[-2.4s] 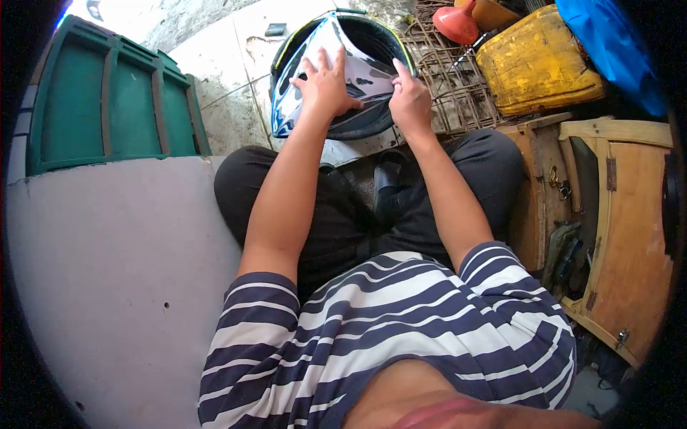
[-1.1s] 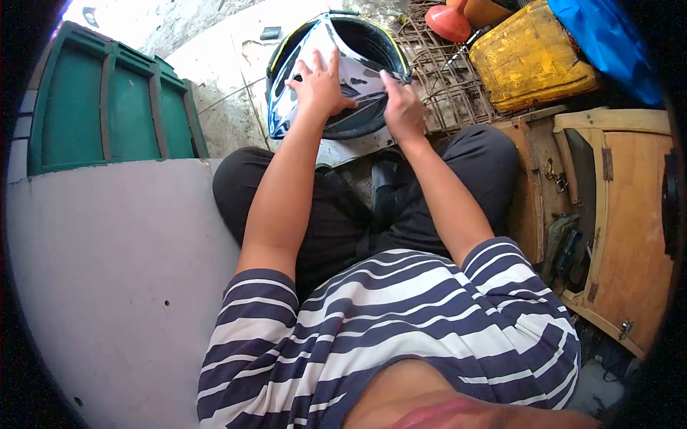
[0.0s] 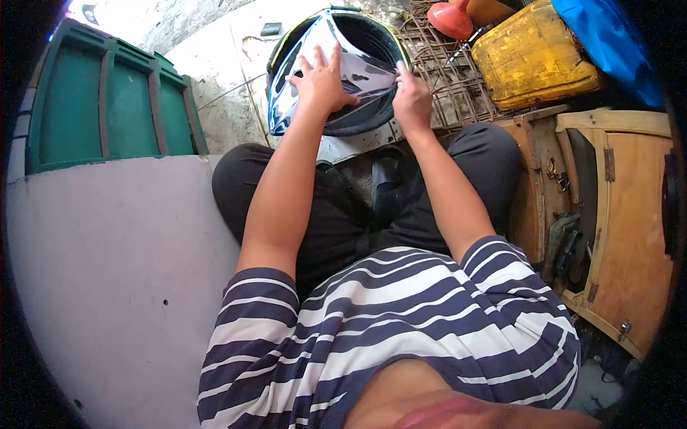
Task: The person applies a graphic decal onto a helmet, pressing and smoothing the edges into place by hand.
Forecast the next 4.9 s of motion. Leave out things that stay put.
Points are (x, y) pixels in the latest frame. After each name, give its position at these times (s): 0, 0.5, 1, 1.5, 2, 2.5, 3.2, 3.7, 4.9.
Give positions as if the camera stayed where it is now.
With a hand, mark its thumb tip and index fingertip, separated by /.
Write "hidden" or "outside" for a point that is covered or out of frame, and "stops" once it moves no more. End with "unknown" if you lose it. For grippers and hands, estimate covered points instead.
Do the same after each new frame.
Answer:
right hand: (400, 81)/(396, 63) (404, 83)/(400, 66) (392, 89)/(385, 72) (400, 80)/(396, 65) (408, 78)/(405, 64) (391, 84)/(386, 69) (400, 79)/(395, 64) (386, 90)/(377, 72) (389, 85)/(381, 68)

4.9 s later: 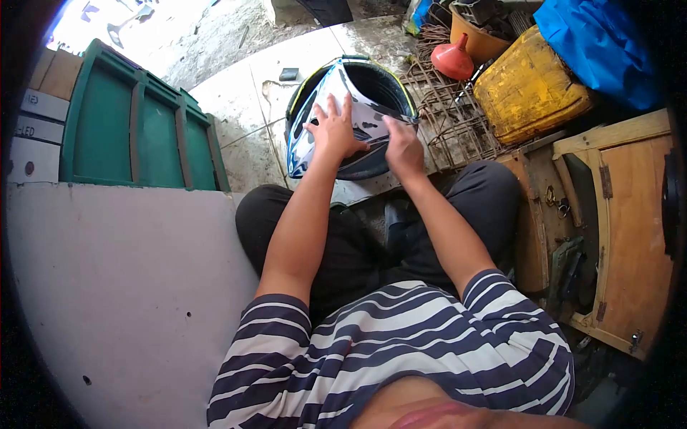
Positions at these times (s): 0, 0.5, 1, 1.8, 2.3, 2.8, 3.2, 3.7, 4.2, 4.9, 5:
right hand: (395, 131)/(388, 115) (408, 125)/(405, 113) (404, 128)/(402, 110) (397, 129)/(393, 111) (393, 130)/(388, 113) (398, 125)/(394, 108) (412, 122)/(410, 109) (392, 132)/(388, 117) (400, 126)/(397, 113) (391, 135)/(386, 124) (406, 123)/(403, 113)

